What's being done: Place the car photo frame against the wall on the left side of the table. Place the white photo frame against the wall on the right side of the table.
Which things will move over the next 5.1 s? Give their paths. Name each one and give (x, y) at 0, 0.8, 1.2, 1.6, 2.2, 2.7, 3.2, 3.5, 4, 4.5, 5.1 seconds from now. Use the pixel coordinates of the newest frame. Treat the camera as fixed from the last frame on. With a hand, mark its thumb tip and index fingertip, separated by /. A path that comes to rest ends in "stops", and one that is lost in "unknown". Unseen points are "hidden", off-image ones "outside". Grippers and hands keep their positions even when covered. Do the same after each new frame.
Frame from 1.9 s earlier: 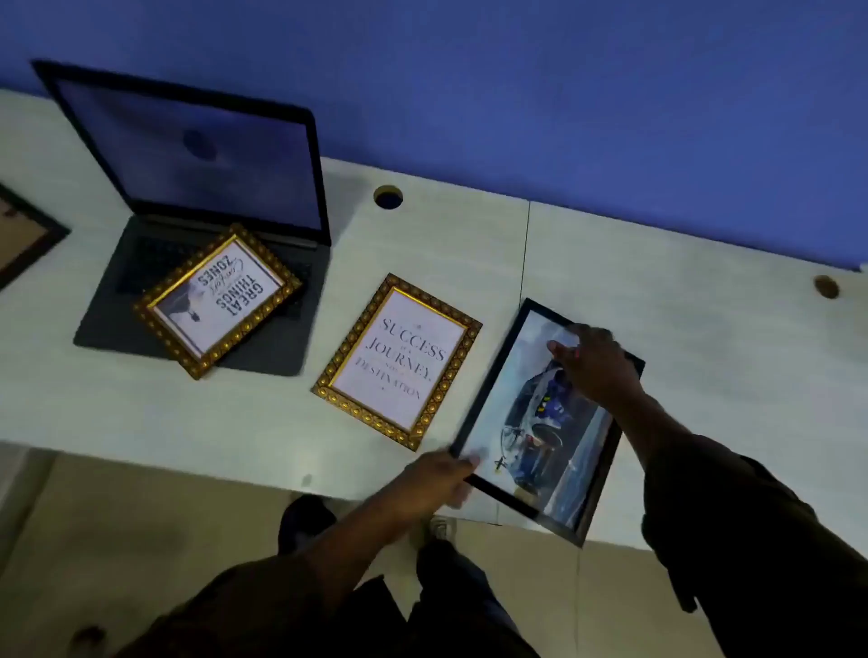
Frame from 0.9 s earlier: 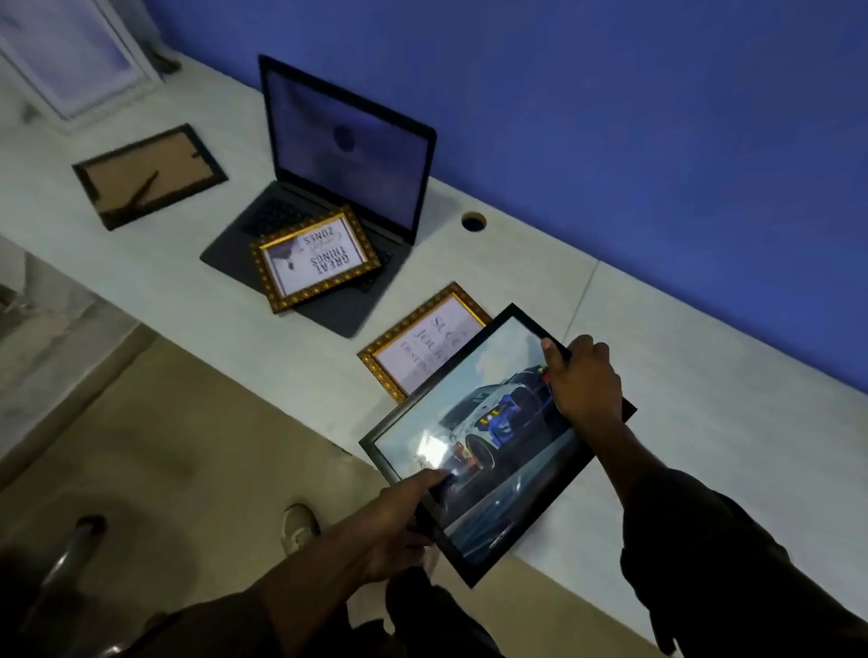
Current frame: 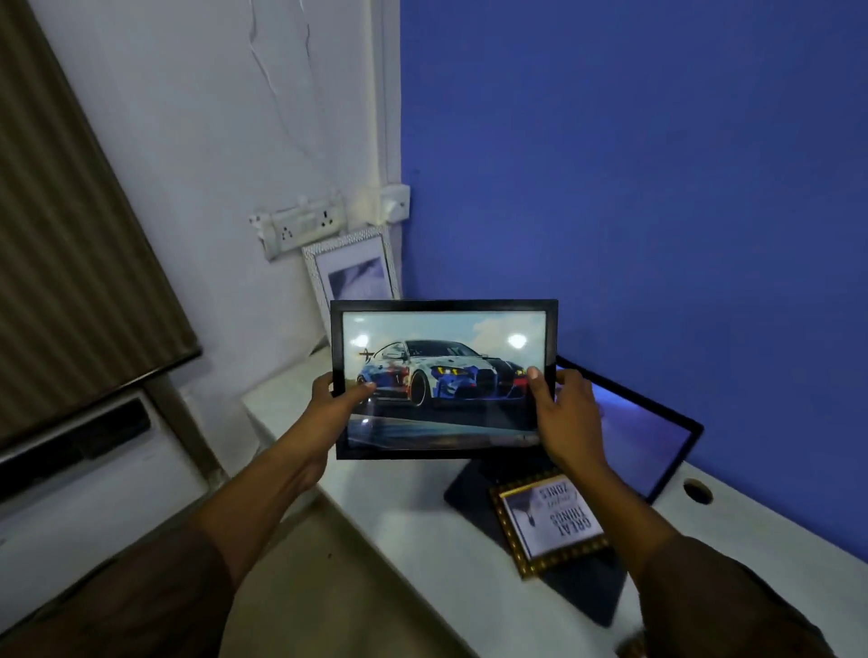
black car photo frame: (443, 380) (444, 269) (474, 295) (479, 314) (481, 315) (478, 314) (469, 297) stops
white patterned Small Steps frame: (355, 275) (355, 275) (355, 275) (355, 275) (355, 275) (355, 275) (355, 275) (355, 275) (355, 275) (356, 290) (374, 296)
left hand: (372, 380)/(350, 370) (386, 270)/(379, 258) (430, 290)/(431, 284) (433, 312)/(438, 304) (439, 311)/(438, 302) (445, 305)/(433, 298) (430, 294)/(415, 295) (392, 310)/(375, 309) (325, 317)/(313, 315) (334, 302)/(328, 314) (322, 282)/(325, 283)
right hand: (537, 368)/(546, 379) (508, 264)/(520, 281) (523, 288)/(535, 313) (510, 317)/(524, 333) (510, 323)/(518, 336) (518, 316)/(543, 328) (483, 292)/(508, 288) (434, 299)/(451, 292) (384, 282)/(399, 280) (381, 281)/(391, 268) (421, 277)/(432, 275)

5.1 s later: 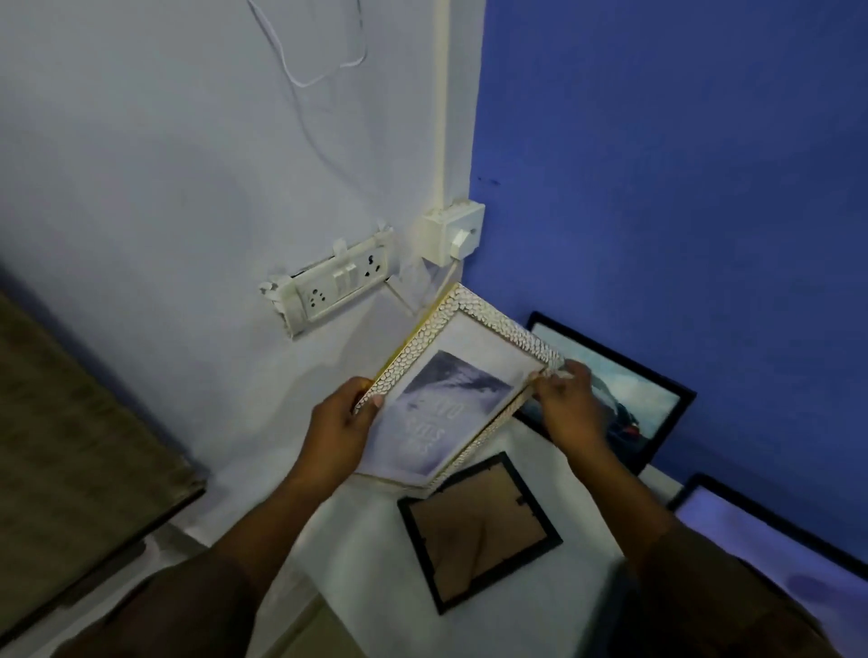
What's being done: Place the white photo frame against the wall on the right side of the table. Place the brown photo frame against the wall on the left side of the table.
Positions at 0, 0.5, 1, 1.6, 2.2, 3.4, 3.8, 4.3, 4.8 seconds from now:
white patterned Small Steps frame: (450, 393) (587, 560) outside outside hidden outside outside outside outside
left hand: (378, 395)/(383, 394) (526, 480)/(529, 470) outside outside outside outside outside outside outside
right hand: (531, 375)/(543, 366) (798, 451)/(810, 528) outside unknown

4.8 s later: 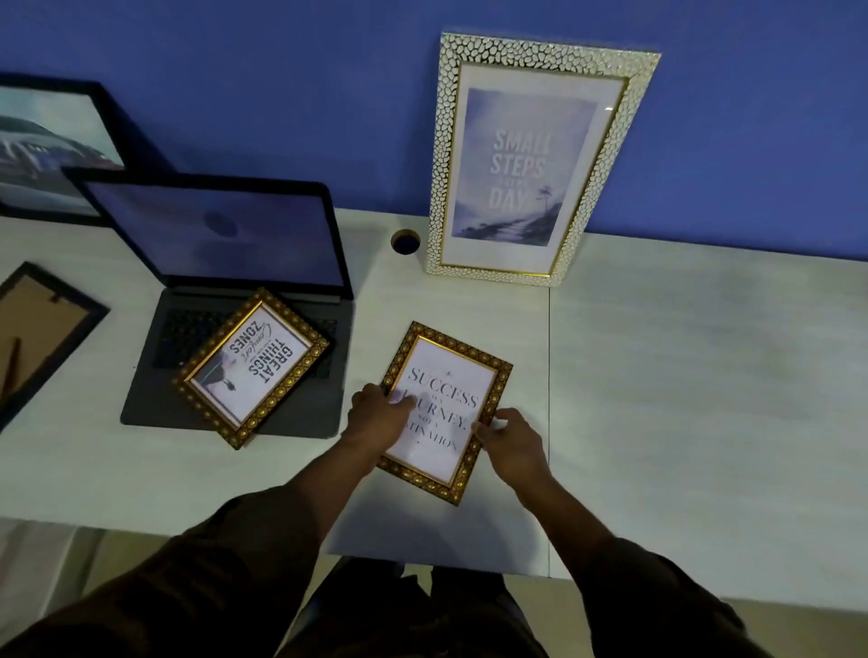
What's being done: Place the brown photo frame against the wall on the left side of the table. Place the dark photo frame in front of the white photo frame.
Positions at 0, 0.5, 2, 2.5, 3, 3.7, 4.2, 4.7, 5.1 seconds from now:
brown-gold Success quote frame: (439, 411) (436, 431) outside outside outside outside outside stops
dark Stay Focused frame: (38, 336) (38, 336) (38, 336) (38, 336) (38, 336) (38, 336) (38, 336) (36, 353) (56, 350)
left hand: (419, 393)/(389, 402) (385, 423)/(387, 434) outside outside outside outside outside outside outside
right hand: (476, 420)/(488, 420) (478, 417)/(472, 443) outside outside outside outside outside outside (6, 364)/(49, 343)

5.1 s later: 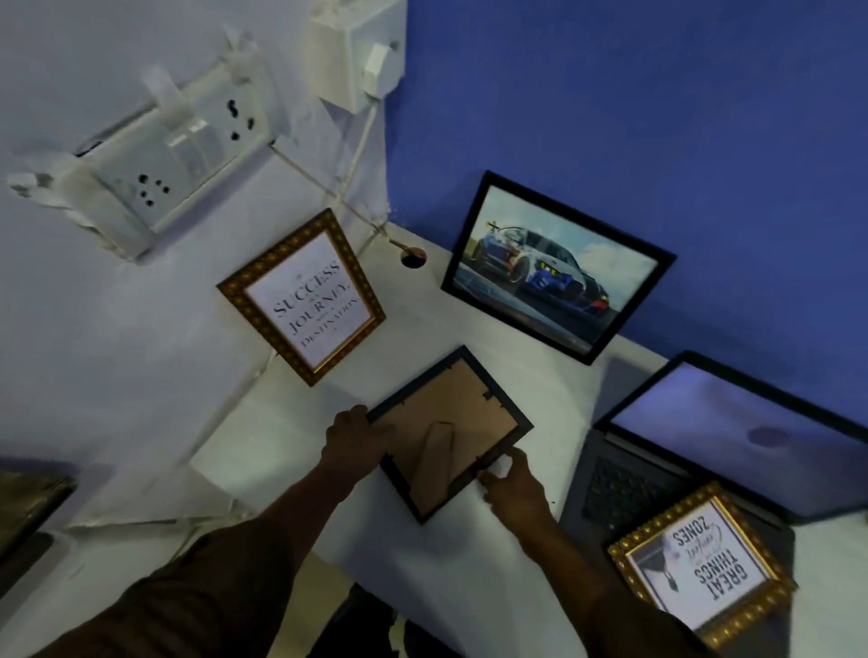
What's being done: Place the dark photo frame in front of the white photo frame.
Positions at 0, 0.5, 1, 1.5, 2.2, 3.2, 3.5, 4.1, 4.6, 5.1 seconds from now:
dark Stay Focused frame: (445, 431) (449, 440) (467, 421) (568, 504) outside outside outside outside outside outside
left hand: (394, 426)/(363, 412) (387, 419)/(356, 414) (407, 408)/(418, 406) (523, 497)/(526, 514) outside outside outside outside outside outside
right hand: (480, 470)/(498, 452) (472, 469)/(465, 471) (507, 488)/(513, 451) (692, 653)/outside outside outside outside outside outside outside

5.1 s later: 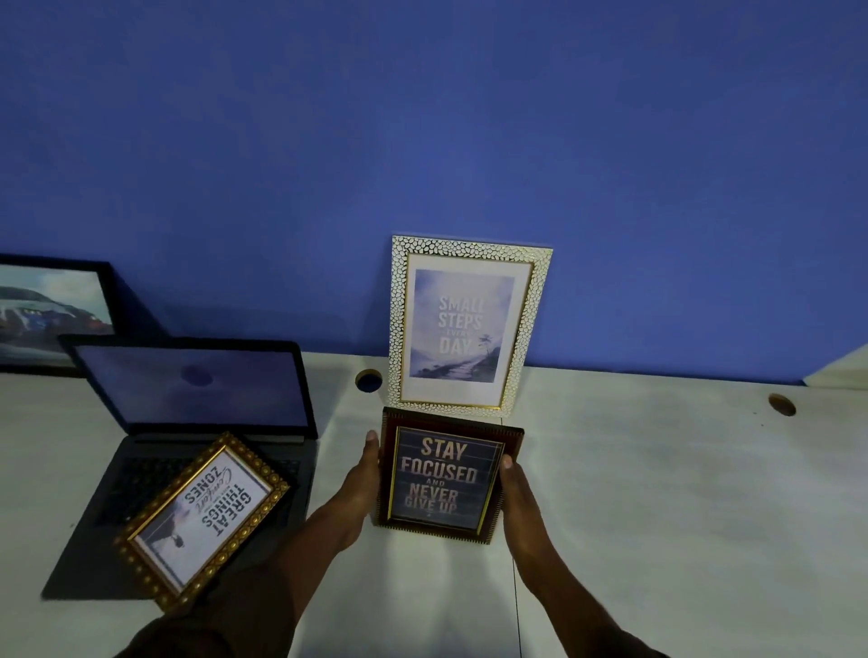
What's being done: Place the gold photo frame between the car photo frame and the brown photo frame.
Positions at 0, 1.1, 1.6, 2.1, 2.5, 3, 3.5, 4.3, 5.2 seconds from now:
gold Great Things frame: (203, 521) (203, 521) (203, 521) (210, 516) (128, 524) outside outside outside outside
left hand: (373, 436)/(397, 452) outside (26, 577)/(60, 570) (150, 499)/(149, 516) (43, 521)/(36, 525) outside outside outside outside
right hand: (507, 460)/(486, 454) (183, 653)/(206, 644) (213, 546)/(215, 561) (194, 535)/(209, 524) (145, 526)/(145, 507) outside outside outside outside

